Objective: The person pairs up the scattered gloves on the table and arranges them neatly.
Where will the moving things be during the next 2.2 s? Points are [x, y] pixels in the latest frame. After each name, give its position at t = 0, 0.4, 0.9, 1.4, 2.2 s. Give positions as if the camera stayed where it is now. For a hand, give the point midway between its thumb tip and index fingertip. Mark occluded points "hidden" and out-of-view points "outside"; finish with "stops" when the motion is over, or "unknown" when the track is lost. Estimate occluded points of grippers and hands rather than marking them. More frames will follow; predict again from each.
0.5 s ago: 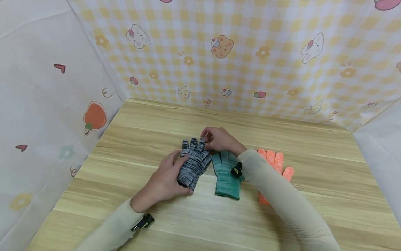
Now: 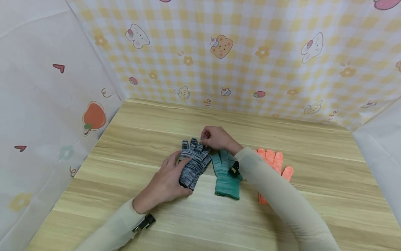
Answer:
right hand: [199, 141] [199, 141] [194, 139] [195, 140] [188, 141]

